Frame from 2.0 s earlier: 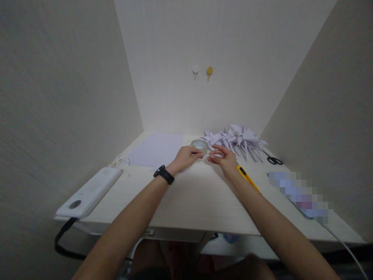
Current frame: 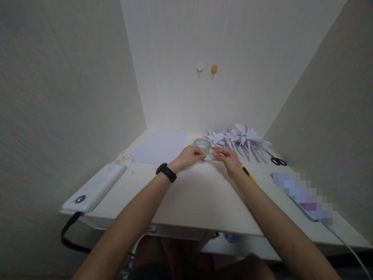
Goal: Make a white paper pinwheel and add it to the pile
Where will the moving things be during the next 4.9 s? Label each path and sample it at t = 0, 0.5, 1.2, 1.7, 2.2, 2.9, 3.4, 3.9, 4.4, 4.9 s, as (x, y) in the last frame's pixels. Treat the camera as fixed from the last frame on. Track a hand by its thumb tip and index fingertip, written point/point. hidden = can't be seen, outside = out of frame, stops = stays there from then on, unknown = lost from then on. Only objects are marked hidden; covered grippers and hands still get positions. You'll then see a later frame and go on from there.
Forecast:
right hand: (212, 154)/(213, 153) (208, 158)/(210, 156) (207, 158)/(209, 156) (208, 157)/(214, 151) (208, 158)/(208, 157) (207, 160)/(205, 160) (207, 161)/(205, 158) (207, 159)/(207, 151) (208, 159)/(205, 158) (211, 157)/(210, 152)

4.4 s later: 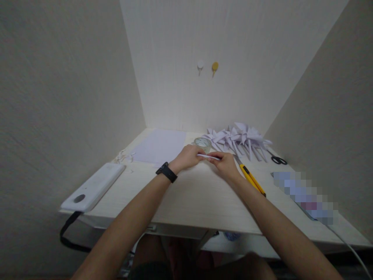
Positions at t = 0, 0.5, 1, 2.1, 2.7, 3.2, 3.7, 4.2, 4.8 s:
narrow folded white paper strip: (208, 156) (209, 154) (209, 150) (212, 152) (206, 159) (205, 164) (205, 163) (205, 164) (205, 168)
left hand: (207, 157)/(206, 156) (201, 155)/(202, 154) (210, 152)/(211, 151) (216, 154)/(217, 153) (206, 159)/(204, 160) (200, 164)/(201, 166) (204, 163)/(202, 165) (204, 165)/(201, 166) (201, 168)/(203, 170)
right hand: (208, 158)/(205, 156) (211, 156)/(210, 151) (210, 151)/(211, 149) (212, 150)/(211, 152) (209, 160)/(207, 161) (206, 167)/(208, 169) (206, 167)/(209, 170) (209, 169)/(208, 171) (208, 171)/(206, 174)

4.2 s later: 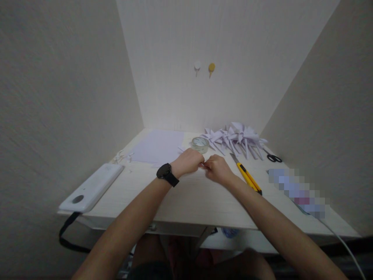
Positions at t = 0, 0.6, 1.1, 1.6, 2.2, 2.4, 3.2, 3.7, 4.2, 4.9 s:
narrow folded white paper strip: (203, 163) (203, 168) (204, 173) (203, 168) (204, 171) (204, 170) (203, 169) (204, 167) (205, 162) (205, 164)
left hand: (201, 164)/(200, 165) (199, 167)/(201, 170) (201, 171)/(204, 175) (197, 166)/(198, 170) (199, 170)/(201, 173) (200, 169)/(202, 172) (198, 166)/(201, 169) (198, 164)/(200, 167) (200, 163)/(202, 166) (204, 165)/(204, 166)
right hand: (207, 168)/(206, 170) (206, 170)/(204, 173) (209, 174)/(206, 176) (210, 170)/(208, 170) (206, 174)/(207, 178) (206, 173)/(208, 177) (204, 170)/(204, 173) (208, 167)/(208, 172) (206, 165)/(206, 165) (206, 165)/(207, 165)

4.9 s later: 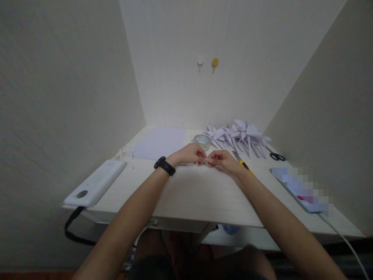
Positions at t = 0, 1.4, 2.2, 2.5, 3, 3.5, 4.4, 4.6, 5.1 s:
narrow folded white paper strip: (206, 161) (206, 159) (210, 153) (210, 153) (209, 150) (208, 155) hidden hidden hidden
left hand: (206, 162)/(205, 163) (207, 160)/(206, 160) (210, 154)/(211, 153) (212, 154)/(212, 152) (207, 151)/(207, 149) (208, 155)/(206, 157) (201, 151)/(199, 154) (206, 153)/(203, 157) (207, 153)/(205, 158)
right hand: (208, 162)/(209, 162) (208, 157)/(209, 159) (211, 154)/(212, 155) (211, 154)/(213, 156) (217, 149)/(218, 150) (209, 156)/(209, 158) (213, 155)/(213, 158) (209, 156)/(209, 154) (209, 156)/(211, 160)

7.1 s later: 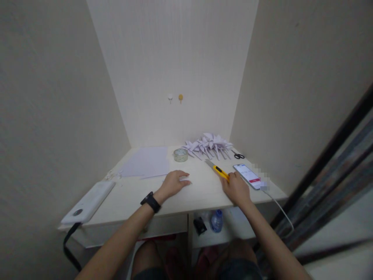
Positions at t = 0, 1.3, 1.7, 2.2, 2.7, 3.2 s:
yellow utility knife: (220, 172) (216, 161) (215, 162) (215, 161) (212, 163) (212, 164)
left hand: (190, 181)/(189, 175) (191, 167)/(191, 166) (188, 179)/(189, 179) (187, 177)/(191, 175) (187, 178)/(189, 180) (186, 180)/(189, 181)
right hand: (224, 177)/(227, 177) (204, 162)/(204, 161) (208, 162)/(208, 160) (210, 160)/(209, 162) (202, 171)/(203, 167) (199, 173)/(202, 169)

